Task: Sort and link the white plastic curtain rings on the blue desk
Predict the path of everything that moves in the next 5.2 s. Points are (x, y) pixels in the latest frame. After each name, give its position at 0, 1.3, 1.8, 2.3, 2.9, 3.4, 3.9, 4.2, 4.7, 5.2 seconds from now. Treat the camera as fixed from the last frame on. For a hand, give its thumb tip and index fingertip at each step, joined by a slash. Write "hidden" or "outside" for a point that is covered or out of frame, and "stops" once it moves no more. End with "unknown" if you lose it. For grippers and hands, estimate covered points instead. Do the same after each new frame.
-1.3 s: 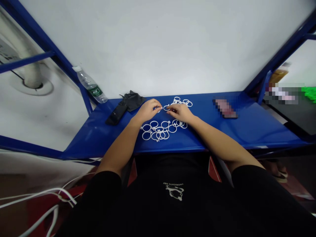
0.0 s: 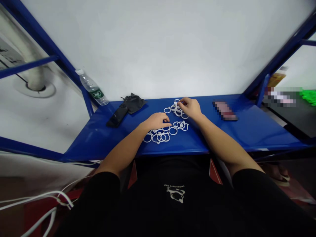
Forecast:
white plastic curtain ring: (173, 131) (173, 131) (173, 131) (173, 131) (173, 131) (173, 131) (171, 129) (170, 128) (168, 124) (167, 118)
white plastic curtain ring: (155, 127) (155, 127) (159, 118) (164, 113) (168, 112) (174, 108) hidden hidden hidden hidden
white plastic curtain ring: (166, 126) (172, 108) hidden hidden hidden hidden hidden hidden hidden hidden
left hand: (170, 123)/(169, 122) (162, 113)/(163, 111) (155, 117)/(157, 118) (161, 113)/(162, 113) (166, 112)/(167, 115) (169, 115)/(169, 118) (173, 128)/(170, 127) (170, 127)/(165, 126) (170, 122)/(165, 122) (167, 118)/(166, 120)
right hand: (177, 103)/(178, 104) (173, 107)/(174, 110) (168, 115)/(167, 115) (168, 114)/(165, 113) (169, 112)/(166, 112) (174, 106)/(172, 106) (173, 107)/(172, 108) (172, 113)/(170, 112) (171, 119)/(169, 119) (168, 117)/(169, 119)

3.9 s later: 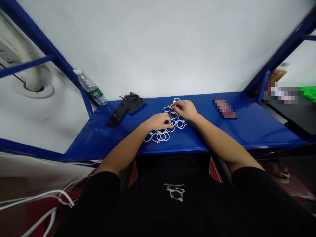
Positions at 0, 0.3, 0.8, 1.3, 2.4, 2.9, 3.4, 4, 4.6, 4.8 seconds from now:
white plastic curtain ring: (171, 128) (169, 127) (168, 123) (166, 117) (168, 112) (170, 114) (170, 113) (174, 105) hidden hidden
white plastic curtain ring: (175, 123) (175, 123) (175, 123) (175, 123) (175, 123) (175, 123) (175, 123) (173, 122) (170, 114) (167, 111)
left hand: (172, 127)/(169, 126) (170, 126)/(165, 125) (169, 121)/(164, 121) (167, 117)/(165, 119) (167, 110)/(166, 111) (168, 110)/(166, 112) (168, 109)/(166, 110) (173, 119)/(174, 115) (169, 117)/(166, 119) (169, 115)/(166, 116)
right hand: (173, 106)/(171, 107) (172, 112)/(170, 111) (170, 118)/(168, 118) (168, 116)/(169, 118) (168, 111)/(166, 110) (169, 111)/(168, 113) (169, 110)/(166, 111) (177, 101)/(176, 96) (171, 109)/(168, 106) (170, 110)/(167, 109)

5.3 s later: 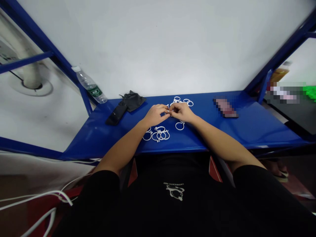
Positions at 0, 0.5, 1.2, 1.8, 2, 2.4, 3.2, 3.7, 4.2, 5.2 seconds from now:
white plastic curtain ring: (160, 130) (160, 130) (160, 130) (160, 130) (160, 130) (160, 130) (165, 115) (168, 114) (168, 112) (177, 101)
white plastic curtain ring: (180, 126) (180, 126) (176, 125) (168, 111) (170, 111) (169, 108) hidden hidden hidden hidden
white plastic curtain ring: (169, 111) (168, 108) (174, 104) hidden hidden hidden hidden hidden hidden hidden
left hand: (169, 115)/(168, 115) (168, 111)/(169, 108) (175, 128)/(172, 130) (169, 113)/(168, 113) (170, 115)/(170, 112) (166, 116)/(166, 111) (163, 111)/(163, 112) (167, 113)/(168, 109) (168, 112)/(167, 112) (149, 125)/(148, 119)
right hand: (170, 112)/(170, 112) (172, 107)/(172, 108) (174, 104)/(171, 102) (170, 106)/(169, 108) (170, 108)/(169, 110) (171, 105)/(170, 107) (164, 118)/(164, 111) (168, 111)/(167, 112) (168, 111)/(167, 113) (177, 104)/(173, 102)

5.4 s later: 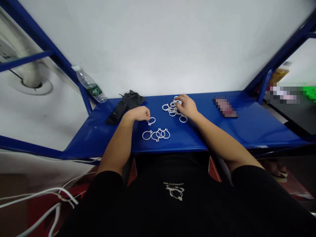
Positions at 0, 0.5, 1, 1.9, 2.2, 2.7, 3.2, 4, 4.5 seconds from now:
white plastic curtain ring: (160, 134) (160, 134) (160, 134) (160, 134) (160, 134) (160, 134) (160, 134) (166, 117) (168, 111)
white plastic curtain ring: (166, 134) (166, 134) (166, 134) (166, 134) (166, 134) (166, 115) (167, 113) hidden hidden
white plastic curtain ring: (152, 120) (159, 116) (163, 113) (172, 104) (173, 105) hidden hidden hidden hidden
left hand: (148, 121)/(148, 119) (157, 115)/(157, 116) (162, 111)/(162, 111) (166, 113)/(165, 111) (167, 134)/(164, 129) (166, 111)/(166, 111) (166, 111)/(169, 111) (162, 118)/(162, 118) (166, 111)/(166, 111)
right hand: (176, 103)/(173, 100) (164, 119)/(163, 116) (164, 116)/(161, 113) (171, 105)/(168, 103) (172, 104)/(170, 103) (167, 111)/(165, 110) (168, 110)/(169, 112) (165, 115)/(164, 112) (167, 111)/(164, 111)

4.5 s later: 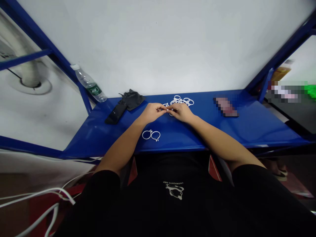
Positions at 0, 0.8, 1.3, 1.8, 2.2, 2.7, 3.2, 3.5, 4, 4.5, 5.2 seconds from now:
white plastic curtain ring: (146, 134) (146, 134) (146, 134) (146, 134) (146, 134) (146, 134) (150, 132) (162, 122) (164, 117) (163, 114) (163, 114)
white plastic curtain ring: (156, 136) (156, 135) (162, 123) (162, 112) (165, 112) (168, 109) hidden hidden hidden hidden hidden
white plastic curtain ring: (168, 111) (177, 99) hidden hidden hidden hidden hidden hidden hidden hidden hidden
left hand: (166, 111)/(166, 110) (157, 131)/(159, 121) (159, 122)/(161, 121) (161, 111)/(160, 112) (165, 111)/(167, 109) (163, 115)/(164, 108) (154, 129)/(153, 123) (159, 119)/(162, 119) (162, 113)/(164, 114) (165, 110)/(166, 111) (166, 111)/(163, 112)
right hand: (167, 111)/(164, 110) (175, 101)/(174, 98) (169, 108)/(168, 108) (166, 115)/(164, 112) (167, 111)/(165, 110) (169, 108)/(168, 109) (175, 100)/(173, 99) (169, 110)/(167, 109) (167, 115)/(165, 115) (168, 111)/(166, 111) (167, 111)/(166, 112)

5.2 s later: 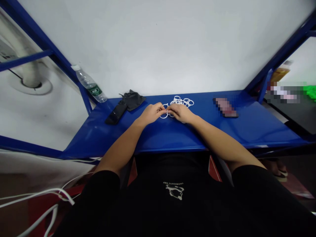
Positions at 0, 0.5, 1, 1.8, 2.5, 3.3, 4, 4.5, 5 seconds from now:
pile of white curtain rings: (180, 102) (180, 102) (180, 102) (172, 112) (169, 106) (168, 103) stops
left hand: (166, 111)/(163, 112) (166, 111)/(164, 112) (167, 115)/(167, 107) (173, 123)/(167, 104) (169, 115)/(163, 101) (165, 114)/(163, 112) (166, 111)/(166, 107) (169, 112)/(167, 117) (169, 113)/(167, 117)
right hand: (167, 111)/(166, 113) (168, 111)/(166, 112) (168, 110)/(167, 111) (168, 110)/(169, 100) (170, 110)/(171, 99) (174, 114)/(176, 114) (174, 110)/(175, 109) (170, 111)/(167, 110) (172, 112)/(169, 113)

